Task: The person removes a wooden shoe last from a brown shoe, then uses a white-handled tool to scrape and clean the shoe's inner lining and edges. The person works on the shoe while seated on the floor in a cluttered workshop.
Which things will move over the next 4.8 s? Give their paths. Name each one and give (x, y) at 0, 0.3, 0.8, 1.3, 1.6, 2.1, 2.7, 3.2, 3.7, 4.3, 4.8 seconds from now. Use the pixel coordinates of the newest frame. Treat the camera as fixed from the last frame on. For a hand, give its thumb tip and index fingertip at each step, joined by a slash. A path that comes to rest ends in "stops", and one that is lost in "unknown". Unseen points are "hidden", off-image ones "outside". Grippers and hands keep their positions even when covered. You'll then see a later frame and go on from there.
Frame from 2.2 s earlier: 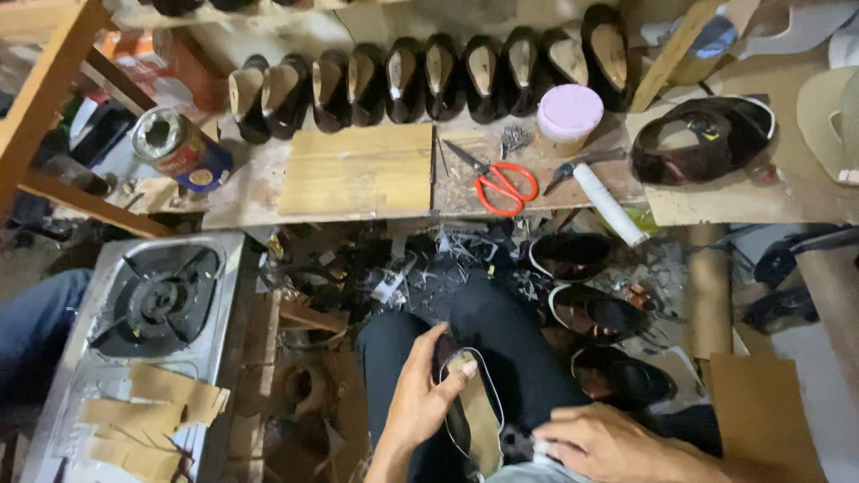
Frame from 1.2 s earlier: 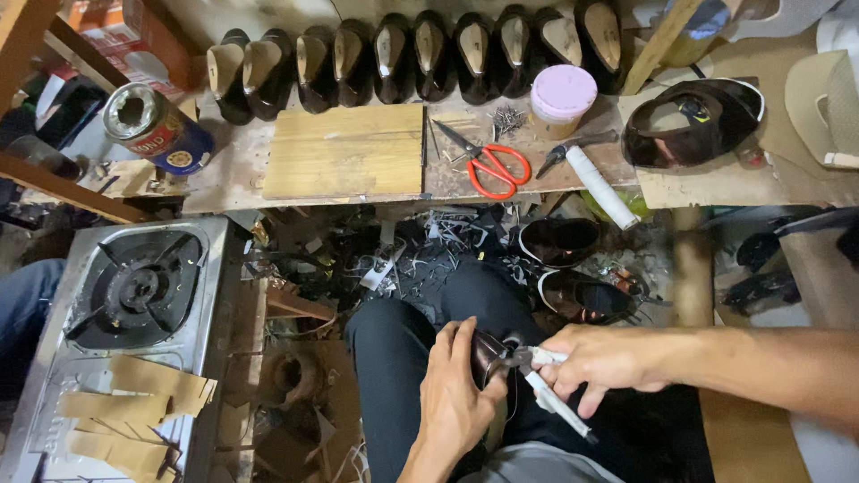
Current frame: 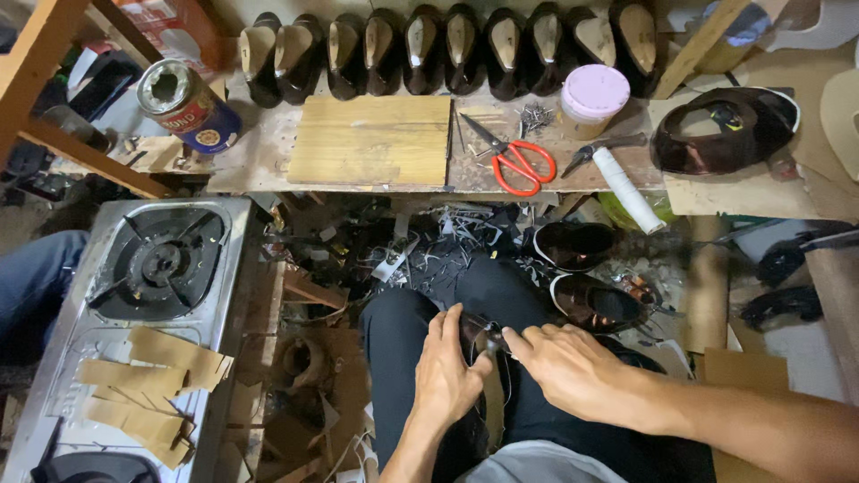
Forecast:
brown shoe on wooden last: (486, 380) (489, 378) (480, 378) (481, 378) (475, 381) (467, 383) (493, 377) (479, 382) stops
white-handled lasting pincers: (507, 346) (508, 342) (519, 365) (531, 369) (514, 373) (505, 381) (544, 386) (518, 378) (497, 326) hidden hidden
left hand: (483, 357)/(455, 303) (489, 358)/(459, 305) (471, 353)/(445, 304) (478, 357)/(453, 305) (467, 355)/(447, 305) (447, 341)/(439, 307) (497, 369)/(466, 318) (482, 371)/(449, 305) (479, 343)/(456, 296) stops
right hand: (545, 369)/(512, 328) (548, 364)/(515, 321) (531, 379)/(512, 358) (527, 373)/(519, 379) (516, 372)/(503, 372) (505, 381)/(490, 383) (539, 378)/(525, 390) (510, 379)/(498, 380) (529, 348)/(508, 306) (516, 345)/(508, 305) (519, 348)/(506, 308)

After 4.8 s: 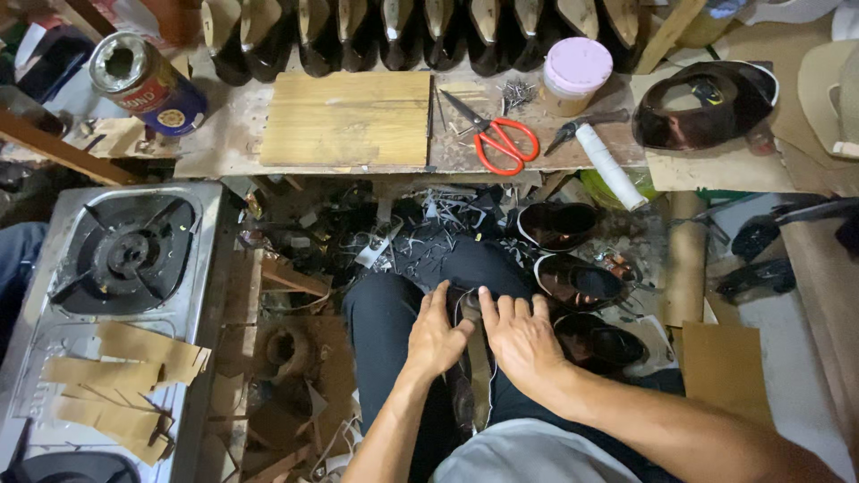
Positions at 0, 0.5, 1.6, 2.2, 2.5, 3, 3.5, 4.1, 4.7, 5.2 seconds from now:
brown shoe on wooden last: (470, 362) (463, 360) (468, 281) (481, 295) (472, 291) (473, 346) (489, 343) (490, 346) (491, 320) (458, 301)
white-handled lasting pincers: hidden (528, 314) (531, 310) (537, 296) (519, 297) (525, 354) (535, 346) (533, 347) (553, 365) (540, 384)
left hand: (469, 321)/(443, 279) (459, 328)/(445, 283) (463, 280)/(445, 211) (482, 292)/(467, 232) (472, 289)/(455, 232) (465, 322)/(451, 275) (480, 335)/(474, 293) (478, 320)/(477, 285) (483, 381)/(463, 317) (427, 349)/(425, 293)
right hand: (504, 327)/(490, 288) (519, 322)/(508, 298) (531, 314)/(513, 316) (525, 302)/(522, 315) (508, 307)/(491, 300) (526, 358)/(509, 358) (539, 335)/(521, 343) (521, 341)/(517, 357) (558, 366)/(542, 375) (531, 389)/(529, 396)

